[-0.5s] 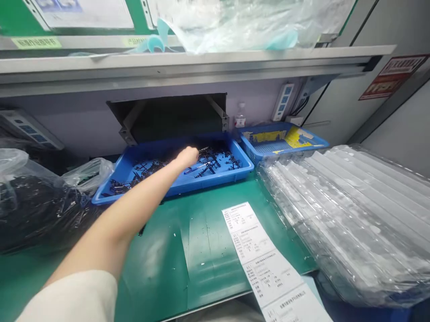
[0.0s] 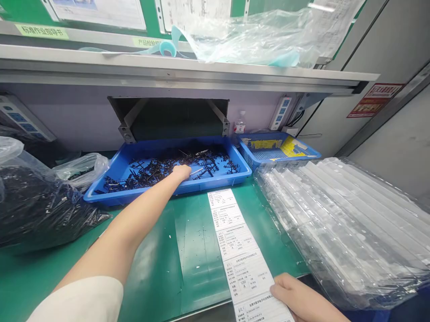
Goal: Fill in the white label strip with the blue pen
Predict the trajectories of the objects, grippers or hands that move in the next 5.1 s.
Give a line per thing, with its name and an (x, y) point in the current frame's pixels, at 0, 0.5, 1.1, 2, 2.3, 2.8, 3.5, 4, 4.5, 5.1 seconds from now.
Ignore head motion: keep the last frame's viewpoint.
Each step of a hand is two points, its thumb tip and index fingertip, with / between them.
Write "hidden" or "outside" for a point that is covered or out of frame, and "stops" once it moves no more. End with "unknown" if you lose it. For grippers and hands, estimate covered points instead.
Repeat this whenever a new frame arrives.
white label strip: (243, 264) (248, 264) (236, 250) (234, 245) (234, 245) (234, 245) (231, 239) (232, 238) (235, 241) (238, 247)
blue pen: (218, 173) (237, 197) (249, 221) (238, 206) (237, 205) (243, 214) (238, 186) (238, 185) (237, 186) (251, 204)
right hand: (274, 292)/(284, 304) (267, 264)/(278, 271) (235, 213)/(226, 218) (235, 193)/(240, 198) (232, 196)/(235, 203) (238, 192)/(241, 198) (217, 191)/(223, 198) (219, 192)/(224, 199) (218, 191)/(223, 198) (227, 208)/(234, 217)

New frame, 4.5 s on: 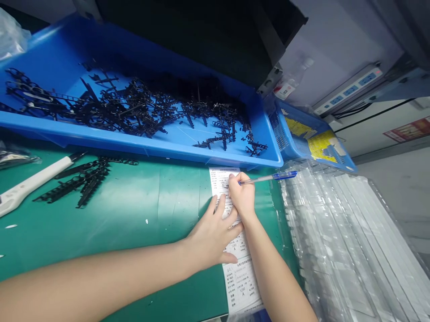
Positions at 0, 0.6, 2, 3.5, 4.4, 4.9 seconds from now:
white label strip: (238, 250) (239, 255) (235, 241) (251, 258) outside (260, 266)
blue pen: (264, 179) (277, 214) (295, 263) (347, 318) hidden (279, 223)
left hand: (239, 263)/(243, 223) (227, 259)/(235, 234) (226, 307)/(236, 275) outside outside (249, 308)/(254, 281)
right hand: (232, 175)/(235, 186) (239, 203)/(244, 219) (248, 239)/(255, 260) (283, 267)/(291, 292) outside/(414, 291) (276, 187)/(284, 192)

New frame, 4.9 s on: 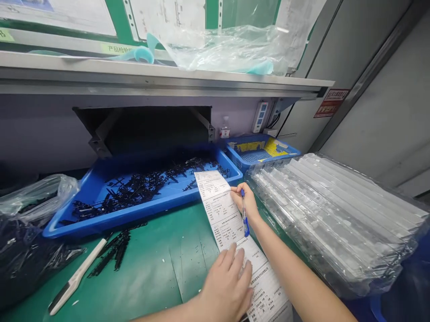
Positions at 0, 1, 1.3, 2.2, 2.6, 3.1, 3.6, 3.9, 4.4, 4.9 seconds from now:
white label strip: (234, 241) (229, 234) (228, 234) (229, 232) (227, 227) (228, 226) (226, 225) (227, 225) (229, 224) (226, 218)
blue pen: (245, 213) (253, 217) (252, 218) (256, 210) (263, 226) (261, 225) (261, 227) (260, 226) (286, 232) (280, 242)
left hand: (252, 287)/(250, 265) (252, 293)/(242, 255) (253, 292)/(242, 256) (254, 302)/(260, 294) (244, 284)/(247, 274) (247, 290)/(247, 277) (246, 286)/(246, 275) (247, 291)/(247, 275) (252, 305)/(253, 296) (246, 301)/(252, 281)
right hand: (229, 192)/(238, 192) (226, 225)/(236, 235) (226, 226)/(236, 237) (233, 220)/(244, 229) (233, 231)/(243, 243) (234, 232)/(244, 243) (234, 232)/(244, 244) (234, 234)/(244, 244) (251, 236)/(264, 246) (246, 243)/(257, 256)

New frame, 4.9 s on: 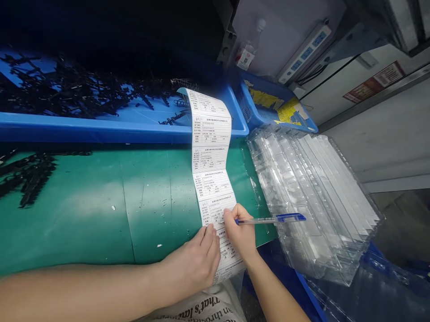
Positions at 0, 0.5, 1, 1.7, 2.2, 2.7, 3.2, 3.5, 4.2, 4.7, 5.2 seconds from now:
white label strip: (211, 176) (211, 176) (212, 176) (219, 174) (219, 173) (219, 173) stops
blue pen: (267, 220) (266, 221) (273, 220) (274, 232) (270, 235) (276, 226) (290, 232) (284, 246) (282, 250) (278, 248) (275, 251)
left hand: (209, 258)/(220, 243) (212, 259)/(221, 243) (214, 281)/(223, 265) (211, 254)/(219, 243) (207, 261)/(218, 247) (208, 258)/(218, 246) (214, 275)/(216, 273) (209, 252)/(215, 248) (203, 252)/(215, 245) (208, 252)/(214, 247) (208, 253)/(216, 246)
right hand: (227, 209)/(234, 224) (226, 211)/(235, 225) (231, 210)/(239, 225) (230, 219)/(238, 235) (228, 222)/(238, 237) (235, 221)/(244, 236) (246, 217)/(255, 232) (239, 228)/(247, 244) (237, 231)/(247, 249) stops

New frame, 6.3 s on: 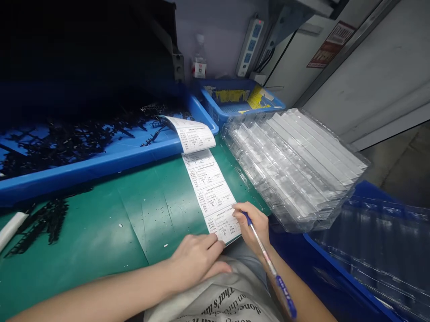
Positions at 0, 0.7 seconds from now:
white label strip: (204, 175) (212, 186)
blue pen: (267, 257) (274, 204)
left hand: (232, 267)/(223, 249) (217, 262)/(210, 260)
right hand: (236, 213)/(232, 213) (237, 167)/(227, 184)

